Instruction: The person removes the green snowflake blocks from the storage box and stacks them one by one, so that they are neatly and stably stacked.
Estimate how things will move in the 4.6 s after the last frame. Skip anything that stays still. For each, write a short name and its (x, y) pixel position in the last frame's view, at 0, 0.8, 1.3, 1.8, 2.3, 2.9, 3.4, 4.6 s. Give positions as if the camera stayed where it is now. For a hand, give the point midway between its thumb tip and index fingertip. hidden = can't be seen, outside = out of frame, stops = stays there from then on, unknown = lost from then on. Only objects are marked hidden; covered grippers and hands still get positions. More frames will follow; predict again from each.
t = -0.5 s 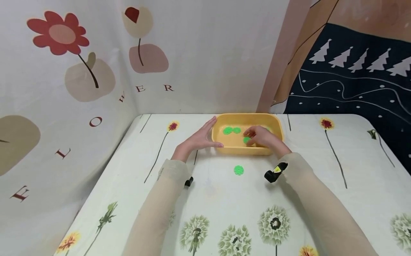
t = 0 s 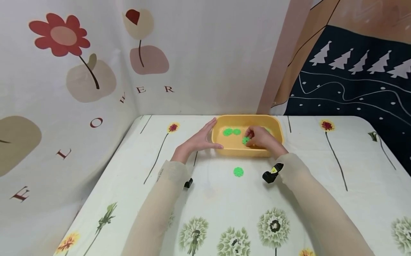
green snowflake block: (246, 141) (242, 142) (243, 141) (244, 139) (242, 135) (239, 142) (237, 154) (238, 171)
right hand: (240, 141) (237, 139) (237, 136) (237, 134) (237, 132) (236, 139) (234, 150) (235, 167)

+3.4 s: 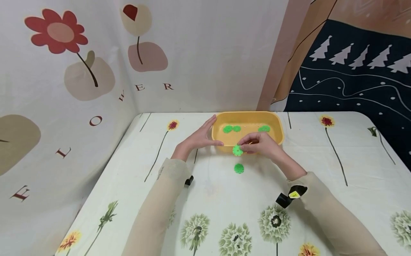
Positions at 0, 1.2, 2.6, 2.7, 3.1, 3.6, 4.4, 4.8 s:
green snowflake block: (238, 151) (239, 168) stops
right hand: (234, 147) (236, 164) (235, 171) (235, 171) (236, 167) (236, 156) (233, 142) (236, 135)

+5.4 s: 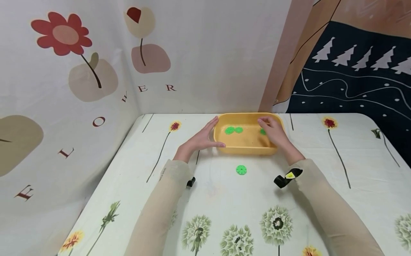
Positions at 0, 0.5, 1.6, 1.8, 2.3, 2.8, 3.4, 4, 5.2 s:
green snowflake block: hidden hidden (253, 133) (253, 133) (251, 133) (249, 132) (248, 129) (247, 130) (244, 130)
right hand: (254, 118) (252, 123) (248, 133) (248, 134) (246, 133) (244, 133) (243, 130) (241, 131) (239, 131)

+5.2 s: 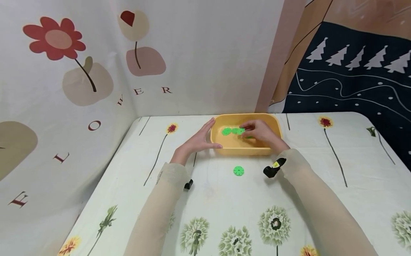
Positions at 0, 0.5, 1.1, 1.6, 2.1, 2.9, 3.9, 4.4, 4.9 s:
green snowflake block: (241, 131) (241, 129) (242, 129) (242, 129) (241, 130) (241, 133) (240, 137) (240, 139) (239, 142)
right hand: (235, 131) (235, 130) (236, 130) (237, 130) (236, 130) (236, 133) (235, 137) (235, 139) (233, 142)

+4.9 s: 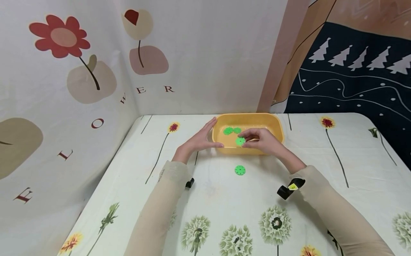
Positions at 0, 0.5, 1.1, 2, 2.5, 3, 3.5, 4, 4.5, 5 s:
green snowflake block: (241, 142) (239, 145) (237, 150) (238, 159) (239, 164) (240, 169) stops
right hand: (235, 141) (233, 145) (233, 150) (233, 160) (234, 164) (234, 169) stops

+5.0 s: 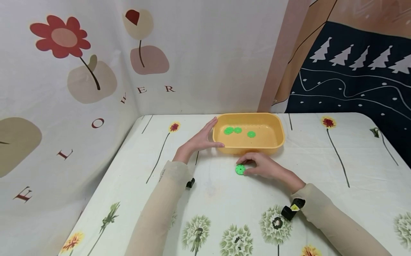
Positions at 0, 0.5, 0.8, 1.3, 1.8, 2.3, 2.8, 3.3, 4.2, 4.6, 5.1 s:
right hand: (234, 169) (233, 168) (233, 166) (233, 164) (233, 162) (235, 160) (234, 154) (234, 144) (239, 129) (241, 124) (244, 131)

